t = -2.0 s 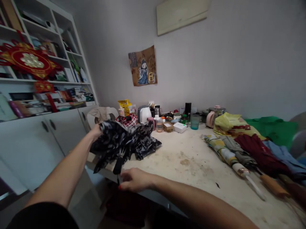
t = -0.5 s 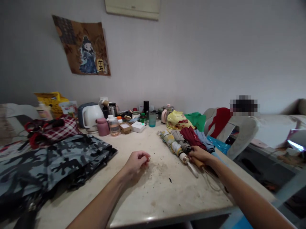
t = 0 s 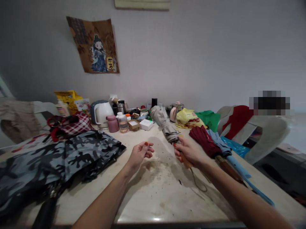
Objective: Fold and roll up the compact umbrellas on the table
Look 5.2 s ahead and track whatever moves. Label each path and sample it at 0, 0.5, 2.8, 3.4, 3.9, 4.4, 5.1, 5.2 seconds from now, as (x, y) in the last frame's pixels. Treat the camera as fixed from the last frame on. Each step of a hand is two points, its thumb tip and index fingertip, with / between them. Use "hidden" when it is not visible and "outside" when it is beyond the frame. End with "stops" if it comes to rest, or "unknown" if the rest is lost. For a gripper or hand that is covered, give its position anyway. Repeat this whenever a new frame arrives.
grey umbrella with black lining and wooden handle: (167, 128) (150, 139) (183, 96) (7, 75) (51, 161) (60, 154) stops
yellow, green and white patterned umbrella: (183, 144) (183, 144) (183, 144) (183, 144) (183, 144) (184, 142) (164, 144) (165, 142)
left hand: (150, 142)/(152, 146) (142, 143)/(140, 149) (108, 122)/(111, 123) (59, 148)/(79, 139) (64, 174)/(48, 184) (151, 171)/(150, 171) (159, 143)/(155, 148) (160, 143)/(157, 145)
right hand: (173, 145)/(176, 143) (171, 156)/(166, 144) (181, 127)/(179, 130) (70, 139)/(57, 151) (168, 151)/(168, 154) (188, 154)/(187, 153) (174, 166)/(168, 160) (177, 163)/(172, 160)

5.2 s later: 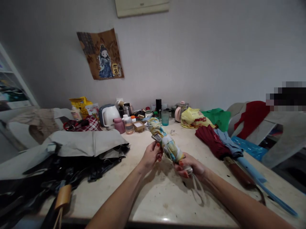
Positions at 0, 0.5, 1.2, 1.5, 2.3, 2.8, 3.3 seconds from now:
yellow, green and white patterned umbrella: (166, 143) (164, 139) (192, 123) (187, 120) (178, 131) (183, 139) (181, 124)
left hand: (161, 144)/(160, 146) (162, 144)/(159, 153) (159, 144)/(157, 146) (163, 147)/(161, 145) (176, 158)/(172, 172) unknown
right hand: (180, 165)/(175, 161) (176, 163)/(174, 153) (205, 146)/(192, 143) (193, 143)/(197, 134) (189, 143)/(195, 139) (196, 158)/(194, 167) (187, 139)/(188, 144)

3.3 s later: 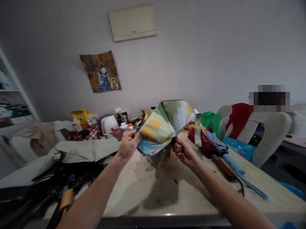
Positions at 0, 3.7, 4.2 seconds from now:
yellow, green and white patterned umbrella: (165, 127) (80, 153) (80, 153)
maroon umbrella: (207, 145) hidden (157, 132)
left hand: (145, 134)/(140, 139) (165, 157)/(165, 158) (148, 142)/(150, 144)

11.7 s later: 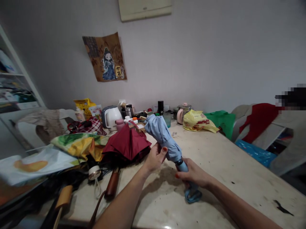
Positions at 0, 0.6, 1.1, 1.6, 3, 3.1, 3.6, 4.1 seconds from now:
light blue umbrella: (165, 140) (171, 137) (175, 127) (193, 123) (177, 126) (179, 125) (190, 123) (163, 118)
left hand: (166, 146)/(166, 149) (164, 154)/(165, 163) (161, 142)/(159, 137) (115, 132)/(122, 134) (143, 124)/(139, 120) (134, 123)/(130, 119) (157, 135)/(151, 129) unknown
right hand: (177, 176)/(180, 172) (192, 155)/(193, 153) (184, 164)/(189, 165) (193, 153)/(200, 155) (189, 147)/(192, 152) (191, 146)/(193, 151) (188, 158)/(184, 162) (192, 145)/(191, 147)

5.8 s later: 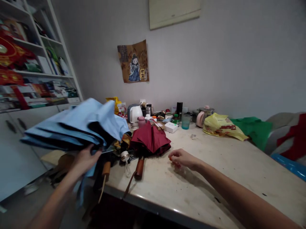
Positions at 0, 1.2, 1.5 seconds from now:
light blue umbrella: (81, 127) (104, 138) (104, 138)
left hand: (101, 151)/(96, 149) (140, 168)/(140, 158) (144, 163)/(142, 153)
right hand: (172, 160)/(170, 161) (169, 135)/(169, 134) (180, 145)/(182, 144)

